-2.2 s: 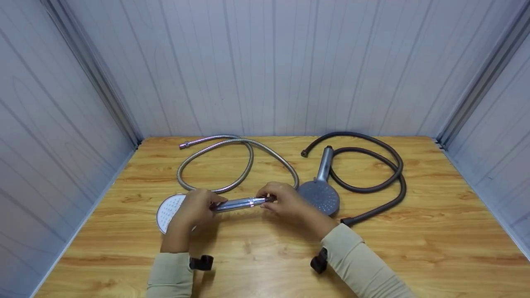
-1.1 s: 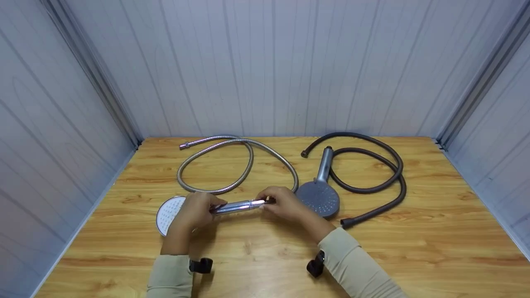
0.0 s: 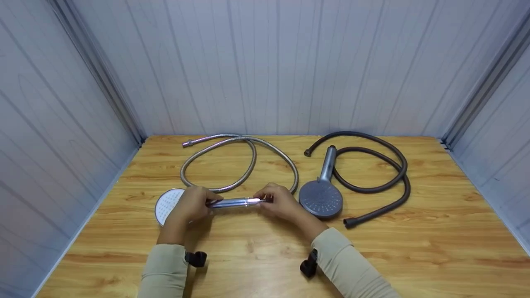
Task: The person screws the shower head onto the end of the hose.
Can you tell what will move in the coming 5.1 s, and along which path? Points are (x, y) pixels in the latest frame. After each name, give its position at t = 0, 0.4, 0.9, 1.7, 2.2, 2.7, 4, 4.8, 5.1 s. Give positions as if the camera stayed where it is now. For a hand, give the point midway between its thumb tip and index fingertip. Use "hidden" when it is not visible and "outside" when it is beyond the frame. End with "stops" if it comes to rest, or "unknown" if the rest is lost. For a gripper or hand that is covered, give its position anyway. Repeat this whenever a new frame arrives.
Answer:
left hand: (214, 204) (213, 203) (209, 202) (207, 198) (208, 200) (213, 196) (235, 200) (245, 203) (251, 203)
right hand: (253, 200) (251, 202) (249, 203) (253, 197) (259, 194) (260, 195) (272, 204) (292, 199) (304, 199)

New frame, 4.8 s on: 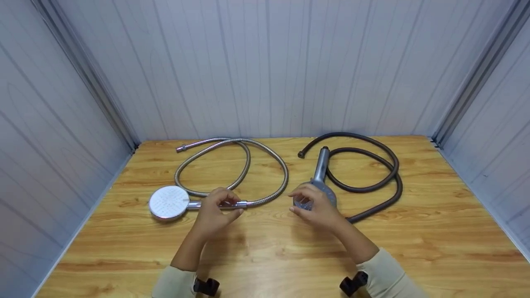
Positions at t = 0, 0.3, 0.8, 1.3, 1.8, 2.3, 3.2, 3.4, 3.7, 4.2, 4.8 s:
left hand: (239, 205) (245, 205) (253, 206) (263, 206) (273, 204) (282, 200) (297, 191) (300, 189) (305, 187) (316, 187) (327, 191)
right hand: (286, 201) (297, 201) (309, 202) (319, 205) (328, 203) (340, 199) (354, 204) (354, 206) (353, 210) (352, 214) (353, 215)

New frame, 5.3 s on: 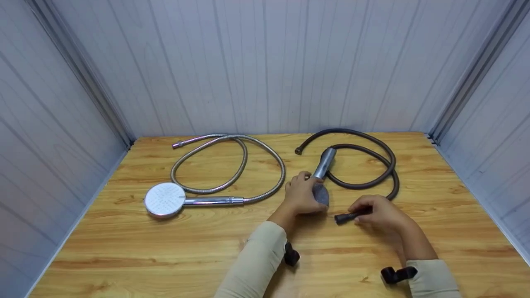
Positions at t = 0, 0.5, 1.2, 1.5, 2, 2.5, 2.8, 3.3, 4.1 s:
dark gray shower head: (316, 187) (311, 189) (309, 187) (309, 186) (308, 186) (308, 187) (308, 186) (305, 189) (301, 193)
left hand: (322, 192) (314, 195) (317, 185) (321, 184) (324, 180) (321, 182) (320, 183) (319, 184) (319, 187)

